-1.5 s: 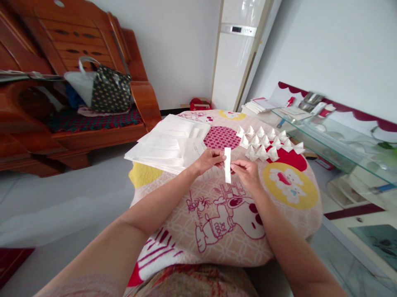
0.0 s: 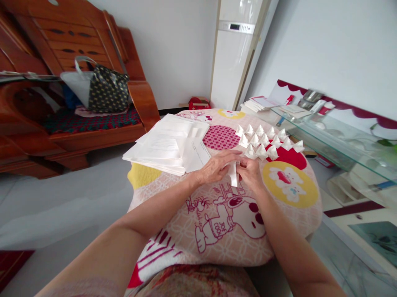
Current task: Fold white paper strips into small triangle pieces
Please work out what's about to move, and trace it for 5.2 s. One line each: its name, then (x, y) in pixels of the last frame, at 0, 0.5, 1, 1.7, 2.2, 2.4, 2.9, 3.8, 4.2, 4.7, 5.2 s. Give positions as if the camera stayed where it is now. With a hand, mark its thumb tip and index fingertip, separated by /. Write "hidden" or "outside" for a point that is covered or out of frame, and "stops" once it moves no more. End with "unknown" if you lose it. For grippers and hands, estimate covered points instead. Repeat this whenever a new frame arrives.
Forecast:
small folded white paper: (233, 172) (237, 178) (231, 168) (232, 171) (232, 172) (233, 173) (233, 176) (233, 171) (233, 174) (239, 167) (238, 157)
left hand: (228, 167)/(244, 162) (232, 173)/(236, 176) (230, 166)/(227, 169) (238, 166)/(234, 162) (234, 166)/(230, 167) (234, 166)/(229, 167) (234, 166)/(230, 169) (238, 160)/(231, 166) (240, 162)/(231, 168) (238, 164)/(227, 171) (230, 160)/(228, 157)
right hand: (234, 166)/(235, 168) (235, 169)/(233, 167) (240, 159)/(236, 164) (238, 162)/(237, 165) (234, 162)/(237, 168) (234, 162)/(237, 169) (235, 165)/(237, 170) (237, 159)/(239, 169) (236, 161)/(239, 169) (249, 155)/(250, 161) (249, 156)/(250, 158)

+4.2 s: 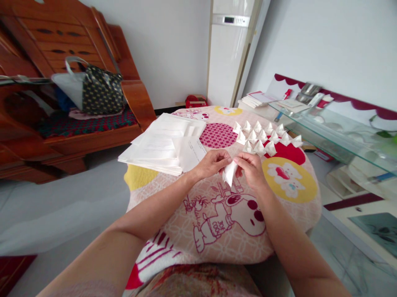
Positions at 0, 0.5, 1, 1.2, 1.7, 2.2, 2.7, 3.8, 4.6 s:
small folded white paper: (230, 172) (237, 165) (234, 155) (226, 157) (227, 162) (228, 167) (228, 170) stops
left hand: (237, 160)/(228, 166) (234, 162)/(224, 170) (227, 158)/(224, 155) (223, 156)/(219, 156) (232, 167)/(227, 159) (233, 164)/(226, 159) (232, 165)/(226, 165) (231, 165)/(230, 162) (236, 162)/(228, 167)
right hand: (233, 158)/(236, 166) (246, 152)/(248, 158) (246, 154)/(247, 155) (244, 158)/(241, 155) (233, 160)/(233, 162) (234, 159)/(235, 162) (230, 161)/(235, 169) (231, 164)/(234, 169) (233, 159)/(235, 168)

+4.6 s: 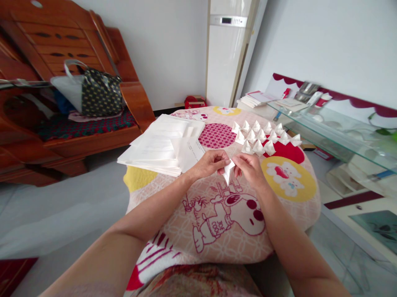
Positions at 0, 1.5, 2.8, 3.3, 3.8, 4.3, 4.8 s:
small folded white paper: (228, 172) (225, 170) (222, 176) (223, 178) stops
left hand: (234, 162)/(226, 167) (225, 165)/(220, 168) (217, 172)/(217, 171) (218, 171)/(226, 173) (218, 172)/(224, 169) (221, 172)/(222, 168) (225, 171)/(222, 171)
right hand: (232, 159)/(234, 168) (228, 164)/(233, 171) (229, 176)/(229, 174) (229, 176)/(227, 172) (228, 174)/(228, 174) stops

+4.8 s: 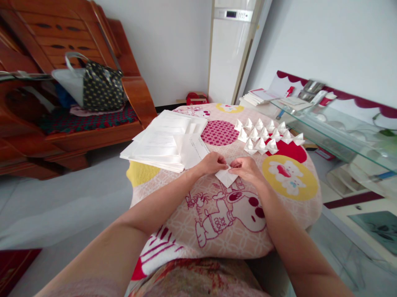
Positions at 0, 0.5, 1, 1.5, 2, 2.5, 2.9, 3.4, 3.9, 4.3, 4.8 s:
small folded white paper: (226, 177) (233, 168) (234, 168) (229, 175) (226, 158) (228, 157) (228, 158) (226, 157) stops
left hand: (227, 168)/(224, 169) (230, 162)/(223, 167) (226, 163)/(222, 167) (232, 169)/(228, 166) (228, 154)/(220, 155) (226, 154)/(224, 157) (225, 156)/(224, 159) (228, 151)/(221, 154) (229, 153)/(222, 155) (229, 153)/(223, 156) (224, 149)/(217, 156)
right hand: (229, 171)/(230, 170) (235, 164)/(240, 168) (237, 163)/(240, 167) (230, 167)/(236, 172) (236, 160)/(237, 156) (235, 161)/(235, 162) (234, 161)/(234, 162) (233, 160)/(234, 159) (233, 158)/(233, 163) (233, 159)/(233, 165) (226, 164)/(228, 169)

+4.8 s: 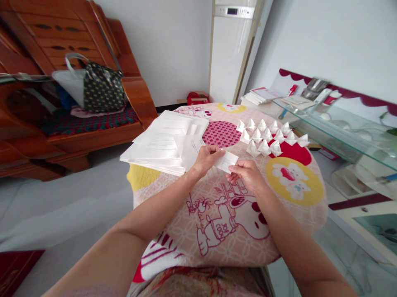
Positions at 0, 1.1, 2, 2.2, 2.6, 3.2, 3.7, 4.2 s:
small folded white paper: (226, 162) (229, 175) (226, 174) (226, 174) (226, 173) (227, 173) stops
left hand: (226, 152)/(219, 158) (227, 169)/(227, 171) (218, 170)/(224, 171) (216, 170)/(225, 172) (217, 172)/(224, 172) (221, 169)/(222, 171) (223, 168)/(222, 169) (223, 166)/(219, 168)
right hand: (227, 167)/(230, 172) (231, 166)/(237, 171) (228, 179)/(229, 181) (230, 180)/(228, 182) (231, 177)/(231, 183) (235, 174)/(237, 179) (236, 172)/(240, 177) (235, 170)/(238, 175)

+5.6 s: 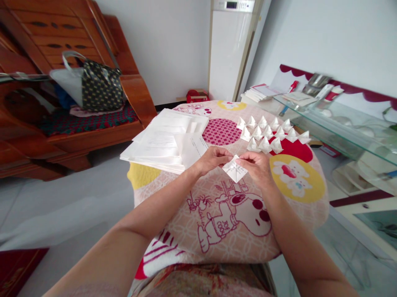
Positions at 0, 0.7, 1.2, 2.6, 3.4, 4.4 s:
left hand: (237, 159)/(232, 163) (236, 161)/(235, 163) (233, 171)/(238, 165) (230, 172)/(235, 163) (236, 167)/(231, 171) (239, 169)/(234, 171)

